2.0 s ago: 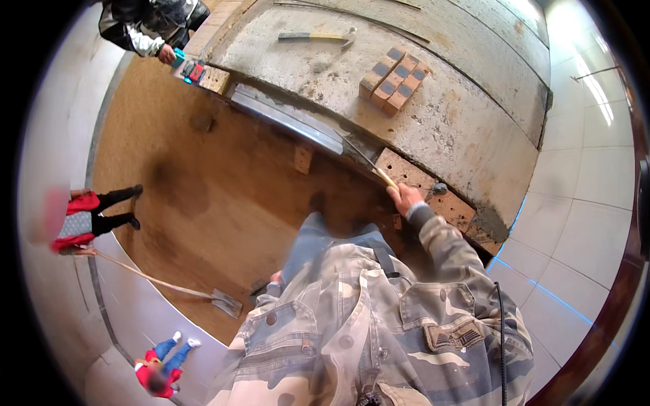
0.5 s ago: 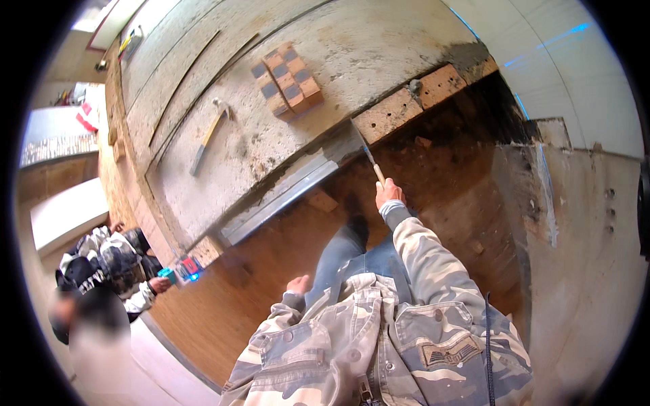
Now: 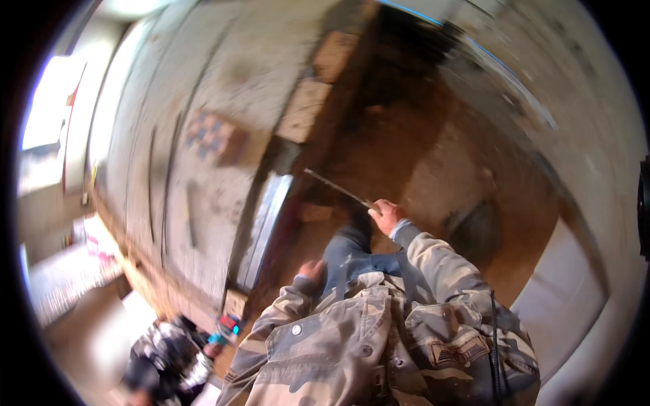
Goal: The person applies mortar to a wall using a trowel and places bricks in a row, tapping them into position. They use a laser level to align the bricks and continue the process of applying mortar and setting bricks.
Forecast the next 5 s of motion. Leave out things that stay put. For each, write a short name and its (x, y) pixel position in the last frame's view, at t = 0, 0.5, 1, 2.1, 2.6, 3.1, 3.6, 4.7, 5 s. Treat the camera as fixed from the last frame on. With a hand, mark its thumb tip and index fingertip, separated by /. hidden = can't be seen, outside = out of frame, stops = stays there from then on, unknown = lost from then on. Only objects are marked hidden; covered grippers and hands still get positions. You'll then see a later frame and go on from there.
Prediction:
brick trowel with wooden handle: (350, 195) (441, 253) (454, 228) (464, 233) (339, 223) (290, 214) (309, 174) (301, 160) (304, 152)
left hand: (319, 264)/(316, 265) (368, 267)/(358, 251) (388, 256)/(384, 244) (385, 286)/(376, 278) (325, 326)/(326, 325) (304, 325)/(308, 324) (308, 335)/(311, 335) (306, 310)/(308, 311) (293, 302)/(296, 303)
right hand: (366, 209)/(374, 207) (440, 264)/(438, 270) (447, 237)/(445, 243) (462, 245)/(455, 254) (345, 240)/(347, 245) (300, 234)/(303, 239) (320, 188)/(333, 188) (327, 172)/(331, 165) (333, 164)/(334, 159)

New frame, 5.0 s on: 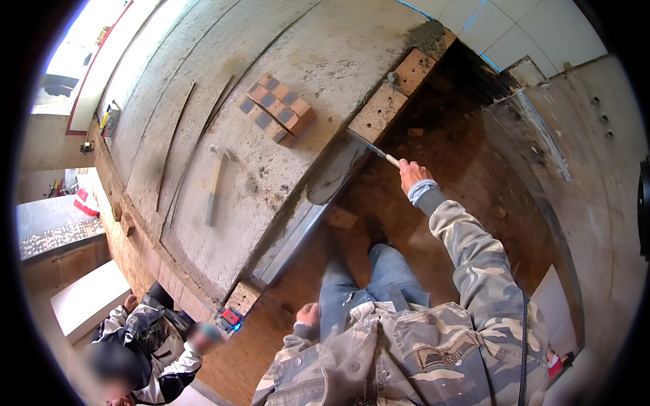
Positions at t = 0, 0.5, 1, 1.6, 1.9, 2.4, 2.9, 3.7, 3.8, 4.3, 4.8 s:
brick trowel with wooden handle: (380, 152) (376, 237) (375, 257) (390, 252) (392, 271) (379, 292) (374, 270) (336, 218) (343, 209) (380, 167) (365, 132)
perforated orange brick with dark patches: (265, 122) (265, 122) (257, 137) (245, 222) (303, 218) (344, 161) (347, 155) (344, 156) (343, 157) (346, 157) (340, 159)
left hand: (314, 303)/(315, 304) (274, 128)/(266, 144) (250, 139)/(252, 142) (230, 246)/(248, 222) (293, 222)/(300, 205) (342, 182)/(334, 158) (347, 175)/(342, 150) (337, 178)/(335, 154) (338, 177)/(336, 154) (341, 179)/(340, 156) (336, 195)/(329, 166)
right hand: (405, 171)/(407, 167) (377, 265)/(381, 272) (370, 281)/(374, 289) (388, 275)/(393, 281) (388, 293)/(391, 301) (369, 309)/(369, 314) (366, 286)/(366, 295) (325, 231)/(319, 237) (332, 219)/(327, 225) (374, 171)/(368, 177) (358, 157)/(359, 166)

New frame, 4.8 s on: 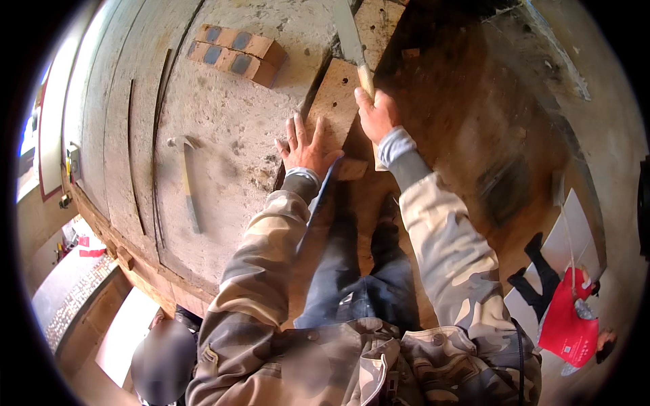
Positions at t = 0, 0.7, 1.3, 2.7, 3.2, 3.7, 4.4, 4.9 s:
brick trowel with wooden handle: (357, 56) (334, 114) (346, 123) (341, 136) (351, 187) (387, 103) (352, 194) (463, 199)
left hand: (339, 151)/(320, 115) (331, 154)/(315, 119) (329, 147)/(312, 113) (326, 147)/(310, 113) (322, 148)/(308, 112) (320, 151)/(308, 115) (261, 131)/(254, 116) (359, 261)/(349, 253)
right hand: (358, 93)/(362, 104) (344, 153)/(346, 162) (353, 157)/(354, 167) (350, 174)/(353, 179) (349, 203)/(339, 220) (379, 116)/(368, 129) (347, 238)/(348, 233) (462, 220)/(459, 220)

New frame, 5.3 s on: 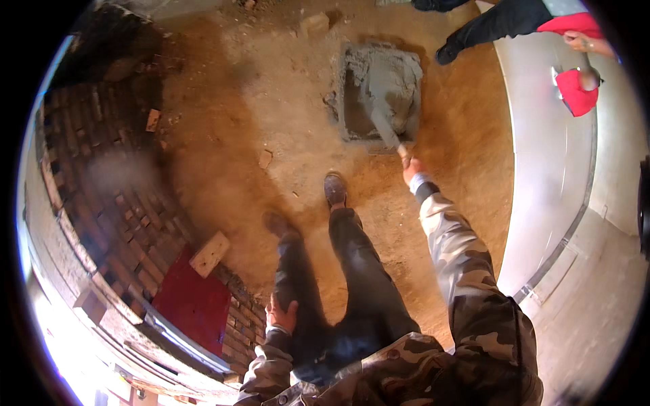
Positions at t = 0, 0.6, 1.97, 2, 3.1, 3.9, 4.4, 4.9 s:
brick trowel with wooden handle: (392, 139) (366, 131) (181, 302) (178, 310) (174, 304) (192, 328) (149, 317) (165, 341)
left hand: (295, 303)/(272, 292) (291, 278)/(277, 273) (307, 340)/(310, 333) (312, 338)/(315, 332) (310, 373)/(312, 369) (300, 374)/(304, 369) (298, 370)/(302, 364) (296, 378)/(301, 371)
right hand: (402, 156)/(407, 164) (365, 144)/(371, 151) (187, 302)/(190, 284) (180, 311)/(181, 292) (185, 310)/(189, 299) (200, 332)/(202, 319) (163, 318)/(158, 313) (180, 349)/(192, 352)

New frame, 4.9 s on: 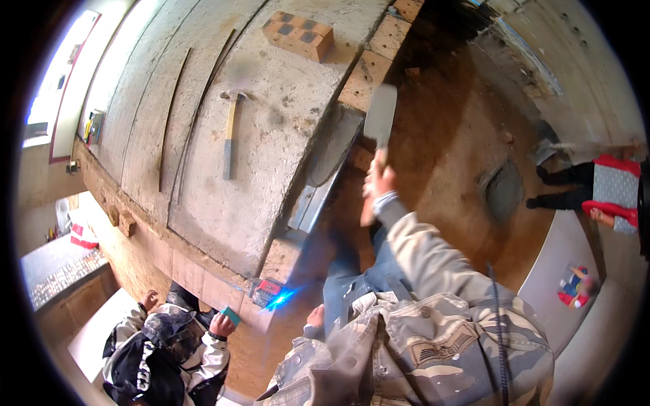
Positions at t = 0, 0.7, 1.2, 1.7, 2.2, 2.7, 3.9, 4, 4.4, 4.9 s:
brick trowel with wooden handle: (381, 140) (347, 142) (380, 133) (372, 124) (432, 216) (437, 237) (417, 278) (417, 282) (415, 273) (387, 234)
perforated orange brick with dark patches: (295, 41) (295, 41) (295, 41) (295, 41) (295, 41) (283, 47) (338, 136) (337, 132) stops
left hand: (321, 307)/(324, 306) (308, 316)/(312, 315) (308, 309)/(312, 307) (308, 285)/(309, 280) (302, 55)/(290, 76) (290, 45)/(275, 59) (340, 158)/(319, 133) (342, 153)/(322, 128) stops
right hand: (374, 158)/(373, 173) (339, 145)/(327, 156) (361, 146)/(358, 158) (359, 152)/(363, 164) (426, 237)/(429, 242) (430, 256)/(431, 262) (408, 295)/(410, 300) (408, 299)/(411, 304) (408, 289)/(411, 293) (381, 250)/(382, 257)

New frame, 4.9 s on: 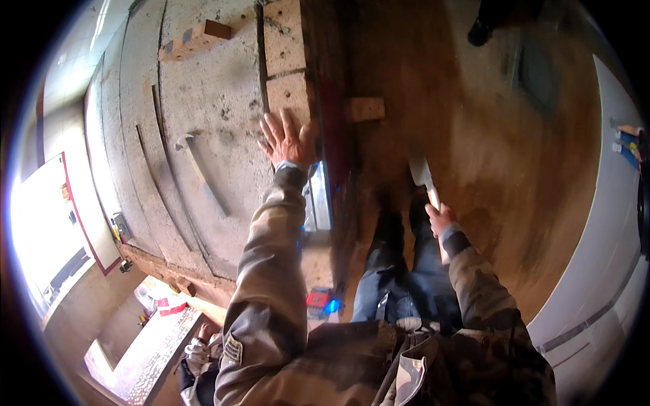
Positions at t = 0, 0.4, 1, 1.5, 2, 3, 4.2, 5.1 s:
brick trowel with wooden handle: (428, 184) (372, 194) (340, 152) (335, 98) (277, 71) (308, 147) (312, 144) (335, 82)
left hand: (311, 126)/(284, 109) (308, 126)/(283, 108) (309, 128)/(286, 110) (312, 128)/(289, 111) (308, 155)/(273, 137) (307, 159)/(277, 139) stops
right hand: (428, 206)/(432, 213) (372, 214)/(372, 229) (338, 168)/(337, 188) (341, 118)/(342, 139) (292, 111)/(308, 111) (324, 174)/(336, 180) (334, 177)/(335, 192) (340, 100)/(339, 126)

